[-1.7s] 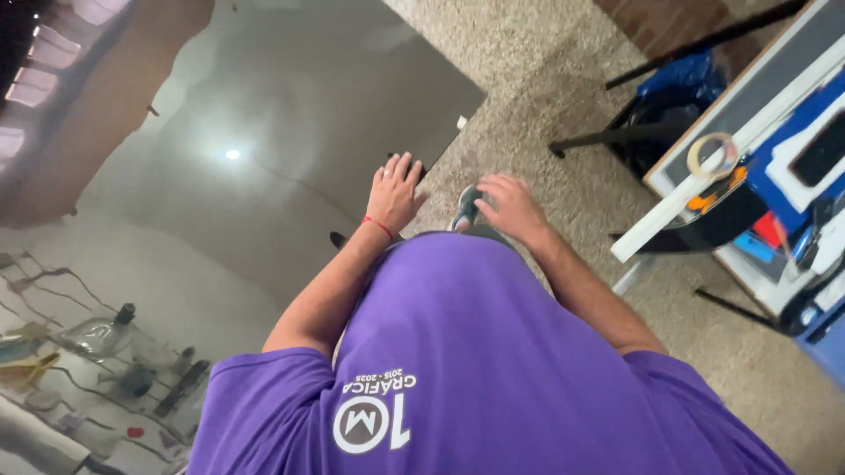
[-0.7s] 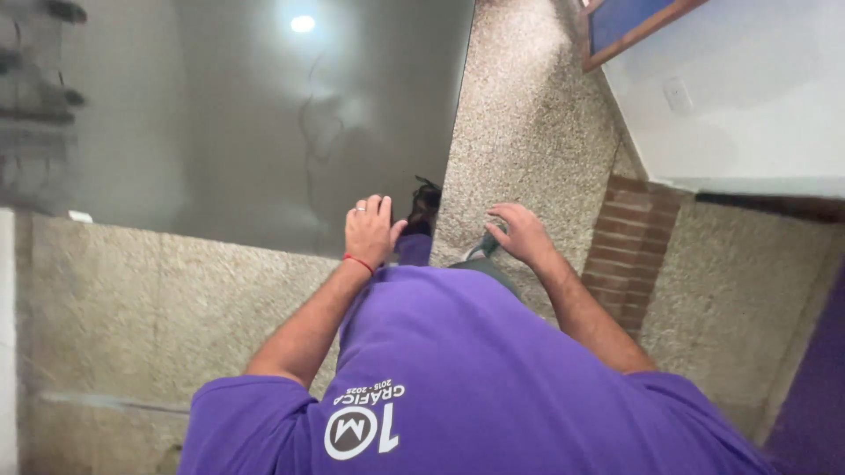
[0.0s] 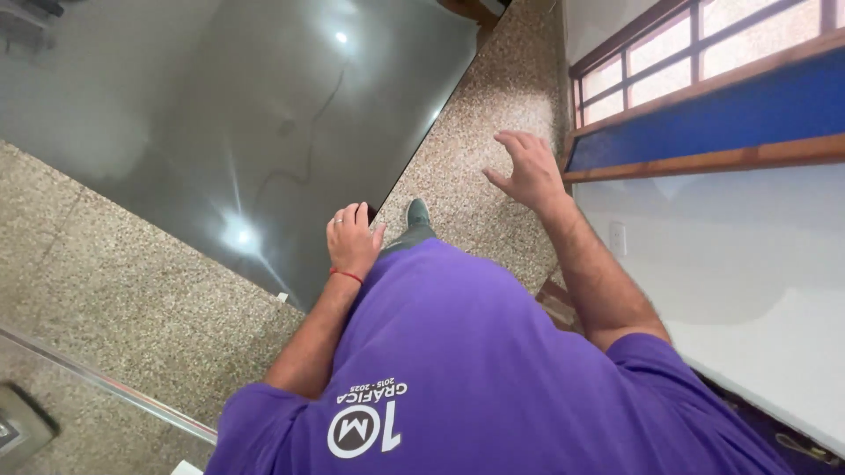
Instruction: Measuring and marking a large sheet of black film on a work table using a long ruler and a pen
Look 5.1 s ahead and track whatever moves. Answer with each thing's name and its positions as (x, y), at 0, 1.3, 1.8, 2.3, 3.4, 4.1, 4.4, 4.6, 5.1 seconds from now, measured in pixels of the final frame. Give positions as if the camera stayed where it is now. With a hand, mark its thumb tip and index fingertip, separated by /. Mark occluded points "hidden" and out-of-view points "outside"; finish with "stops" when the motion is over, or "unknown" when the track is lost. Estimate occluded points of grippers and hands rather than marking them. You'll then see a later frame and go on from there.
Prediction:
left hand: (383, 229)/(364, 205) (410, 151)/(353, 174) (413, 152)/(355, 178) (422, 158)/(365, 185) (414, 247)/(397, 258) (350, 297)/(333, 300) (358, 350)/(348, 350) (356, 401)/(348, 402) (319, 474)/outside
right hand: (485, 176)/(494, 139) outside outside outside (530, 17)/outside (402, 252)/(380, 241) (364, 280)/(343, 275) (332, 324)/(313, 325) (268, 442)/(244, 469)

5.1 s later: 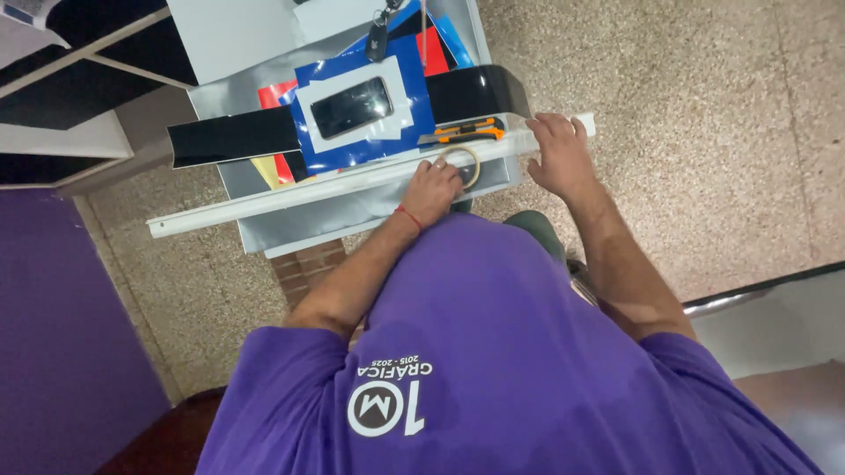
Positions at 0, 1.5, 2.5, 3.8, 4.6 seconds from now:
long white ruler: (374, 177) (432, 2) outside outside outside
roll of masking tape: (458, 168) (446, 69) hidden hidden hidden
left hand: (466, 186)/(458, 182) outside outside outside outside
right hand: (532, 164)/(530, 125) (636, 97)/(653, 79) outside outside outside

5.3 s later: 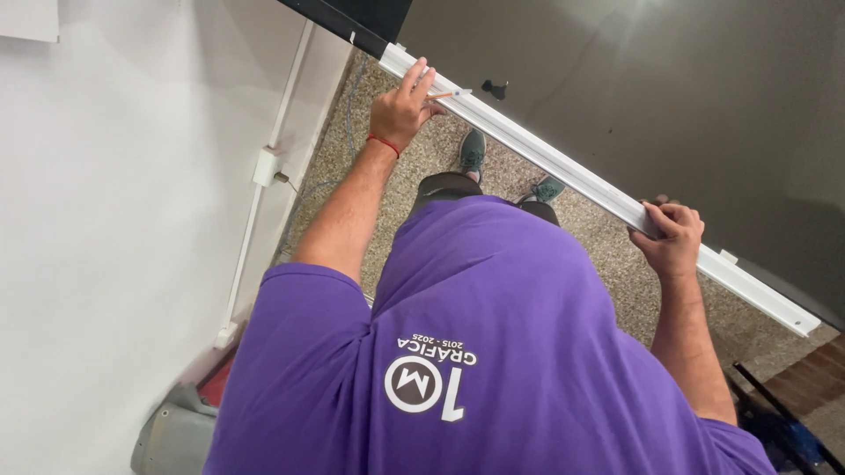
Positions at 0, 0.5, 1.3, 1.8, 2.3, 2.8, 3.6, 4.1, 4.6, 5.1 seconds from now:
long white ruler: (588, 185) (588, 186) (589, 186) (592, 184) (594, 189) (595, 192) (631, 204) (608, 193) (614, 198) (624, 206)
ballpoint pen: (445, 95) (443, 95) (444, 91) (445, 92) (444, 97) (509, 107) (829, 311) (752, 251) (747, 258) (775, 275)
left hand: (447, 109)/(431, 69) (447, 109)/(431, 68) (448, 108)/(430, 68) (447, 108)/(429, 67) (445, 112)/(428, 70) (438, 116)/(427, 74) (433, 106)/(422, 63) (455, 112)/(419, 61) (634, 232)/(659, 221) (647, 218)/(653, 223)
right hand: (633, 231)/(644, 203) (634, 227)/(646, 203) (633, 226)/(644, 201) (633, 217)/(639, 200) (489, 136)/(487, 97) (556, 126)/(548, 116) (822, 314)/(829, 316) (717, 273)/(721, 274) (728, 273)/(723, 270) (763, 295)/(757, 277)

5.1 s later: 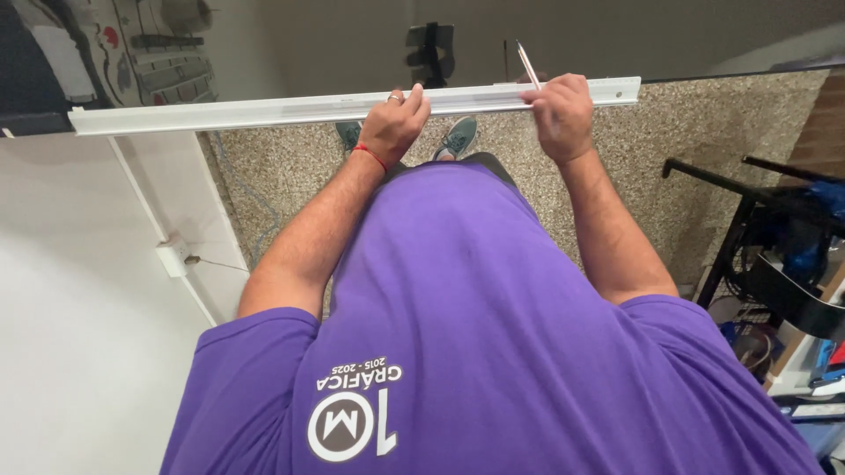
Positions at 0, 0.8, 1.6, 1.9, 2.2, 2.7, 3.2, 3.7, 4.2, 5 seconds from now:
long white ruler: (357, 107) (363, 105) (363, 105) (363, 106) (363, 106) (362, 105) (371, 122) (448, 160) (492, 162) (498, 124)
ballpoint pen: (531, 73) (541, 80) (540, 82) (541, 81) (541, 81) (585, 70) (560, 154) (576, 189) (587, 191) (552, 121)
left hand: (409, 99)/(420, 100) (414, 100)/(427, 97) (416, 100)/(428, 97) (416, 99)/(428, 97) (417, 100)/(429, 96) (418, 101)/(426, 103) (419, 119)/(416, 125) (487, 77)/(482, 80) (486, 62)/(491, 77) (481, 66)/(485, 78)
right hand: (528, 101)/(526, 86) (507, 85)/(510, 85) (507, 87)/(509, 87) (508, 86)/(509, 87) (507, 87)/(510, 87) (551, 52)/(550, 58) (551, 117)/(555, 129) (563, 155)/(567, 165) (574, 157)/(573, 164) (555, 103)/(544, 102)

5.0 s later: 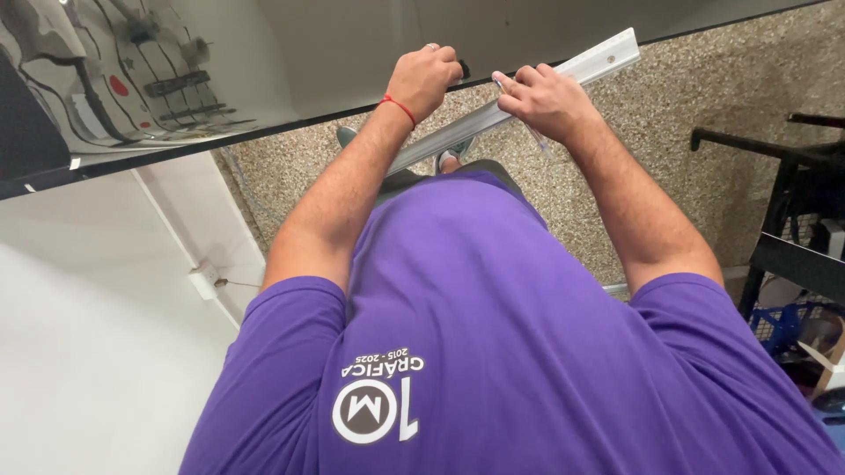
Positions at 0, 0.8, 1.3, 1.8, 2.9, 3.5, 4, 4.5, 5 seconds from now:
left hand: (446, 73)/(452, 84) (456, 69)/(456, 80) (454, 77)/(461, 77) (433, 91)/(442, 90) (432, 90)/(424, 86) (434, 86)/(435, 79) (431, 83)/(429, 77) (432, 84)/(429, 77) (435, 88)/(421, 74)
right hand: (524, 98)/(511, 99) (533, 97)/(518, 100) (531, 98)/(518, 101) (530, 98)/(519, 102) (541, 104)/(520, 102) (534, 101)/(521, 102) stops

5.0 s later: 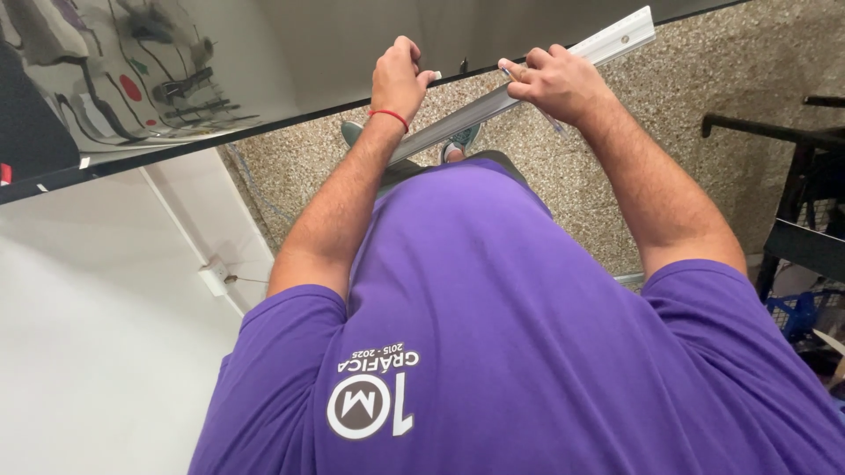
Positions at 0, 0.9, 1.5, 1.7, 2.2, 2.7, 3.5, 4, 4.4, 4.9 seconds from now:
long white ruler: (473, 113) (479, 110) (443, 150) (430, 148) (355, 89) (334, 106) (319, 116) stops
ballpoint pen: (533, 100) (535, 98) (595, 102) (640, 84) (583, 65) (543, 80) (529, 85) (528, 88) (534, 87) (541, 82)
left hand: (433, 76)/(418, 62) (418, 111)/(434, 81) (366, 208)/(358, 173) (312, 207)/(308, 200) (203, 108)/(206, 94) (226, 147)/(182, 117) (183, 157)/(167, 136) stops
right hand: (535, 87)/(521, 88) (539, 87)/(523, 87) (565, 89)/(543, 85) (609, 71)/(578, 64) (556, 66)/(558, 54) (519, 76)/(522, 72) (508, 79)/(511, 73) (521, 80)/(512, 72) (522, 79)/(514, 69) (535, 84)/(526, 64)

